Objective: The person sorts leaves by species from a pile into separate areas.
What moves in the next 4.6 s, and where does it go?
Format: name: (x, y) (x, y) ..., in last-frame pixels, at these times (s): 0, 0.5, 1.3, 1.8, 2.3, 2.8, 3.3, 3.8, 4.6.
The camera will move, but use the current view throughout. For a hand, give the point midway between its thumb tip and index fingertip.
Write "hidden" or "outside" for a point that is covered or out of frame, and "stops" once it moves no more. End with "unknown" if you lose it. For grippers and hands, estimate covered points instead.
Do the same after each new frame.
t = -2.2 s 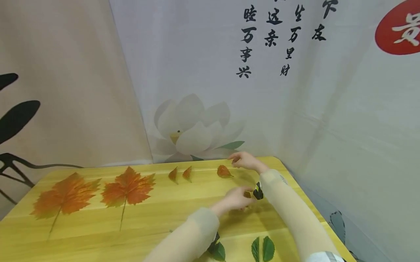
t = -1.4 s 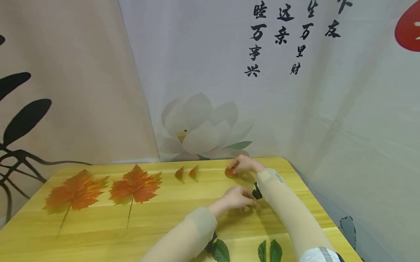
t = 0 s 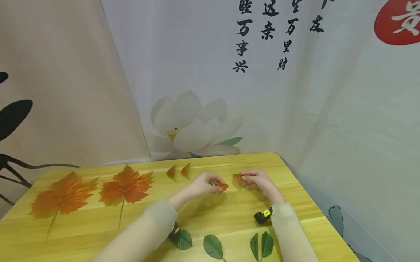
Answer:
small orange leaf: (222, 186) (216, 170) (206, 166) (204, 169) stops
small orange leaf: (238, 178) (237, 181) (237, 181) (237, 181) (236, 181) (233, 173) (221, 166) (216, 168) (215, 168)
left hand: (220, 187) (214, 168) (203, 166) (202, 169) stops
right hand: (237, 176) (237, 178) (236, 180) (236, 180) (236, 179) (232, 171) (219, 164) (215, 167) (213, 170)

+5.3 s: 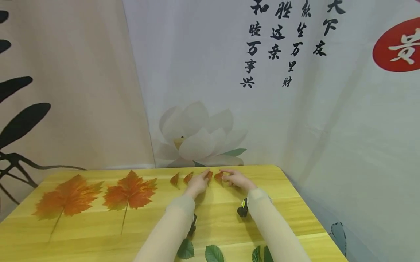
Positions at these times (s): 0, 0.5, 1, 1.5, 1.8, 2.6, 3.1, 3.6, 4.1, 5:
green serrated leaf: (186, 250) (186, 250) (186, 250) (186, 250) (186, 250) (184, 245) (180, 241) (180, 238) (179, 224) (177, 205)
left hand: (205, 174) (205, 179) (194, 216) (185, 239) (186, 244) (180, 245) (177, 243) (178, 240) (180, 225) (177, 205)
right hand: (217, 174) (223, 175) (217, 202) (209, 235) (206, 241) (208, 254) stops

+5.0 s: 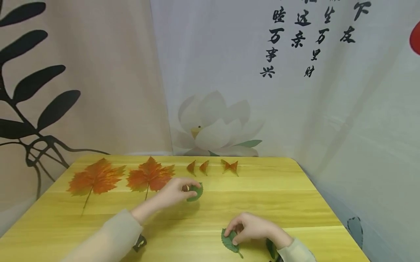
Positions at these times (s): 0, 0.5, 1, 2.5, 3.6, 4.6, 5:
green serrated leaf: (195, 191) (192, 189) (184, 192) (181, 200) stops
green serrated leaf: (230, 240) (230, 241) (230, 241) (203, 202) (196, 200) stops
left hand: (195, 191) (193, 188) (184, 188) (179, 201) (178, 201) (181, 198) (199, 195)
right hand: (225, 240) (225, 240) (225, 240) (199, 200) (191, 199) (194, 194) (220, 190)

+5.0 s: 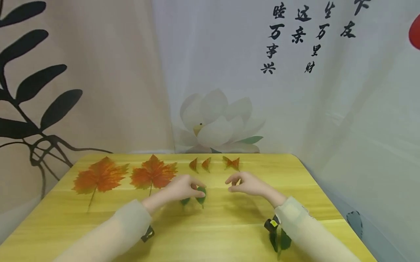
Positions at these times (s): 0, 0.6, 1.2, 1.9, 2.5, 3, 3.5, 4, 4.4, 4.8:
green leaf: (274, 240) (274, 240) (274, 240) (278, 238) (267, 231) (266, 232) (272, 230) (265, 215) (257, 208) (255, 207)
green leaf: (285, 239) (285, 239) (285, 239) (286, 235) (279, 229) (274, 226) (273, 221) (272, 213) (266, 209) (265, 208)
left hand: (202, 191) (248, 215) (266, 229) (269, 234) (264, 226) (260, 227) (261, 226) (256, 211) (250, 204) (250, 203)
right hand: (222, 186) (274, 217) (291, 239) (287, 236) (277, 226) (273, 224) (274, 222) (269, 212) (262, 206) (262, 206)

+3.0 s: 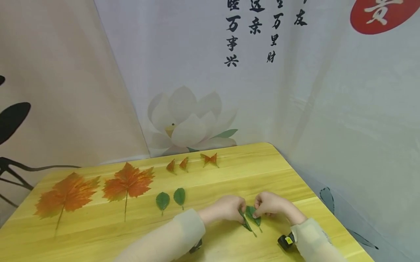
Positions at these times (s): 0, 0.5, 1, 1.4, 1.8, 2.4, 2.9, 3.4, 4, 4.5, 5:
green leaf: (245, 222) (250, 219) (243, 206) (235, 200) (233, 200) (224, 194) (214, 190) (210, 187) (205, 190) (200, 192) (199, 192)
green leaf: (253, 215) (252, 211) (251, 203) (245, 199) stops
left hand: (239, 219) (240, 217) (234, 204) (228, 197) (227, 197) (221, 194) (210, 186) (205, 185) (201, 187) (197, 190) (195, 192)
right hand: (252, 214) (252, 212) (248, 203) (241, 197) stops

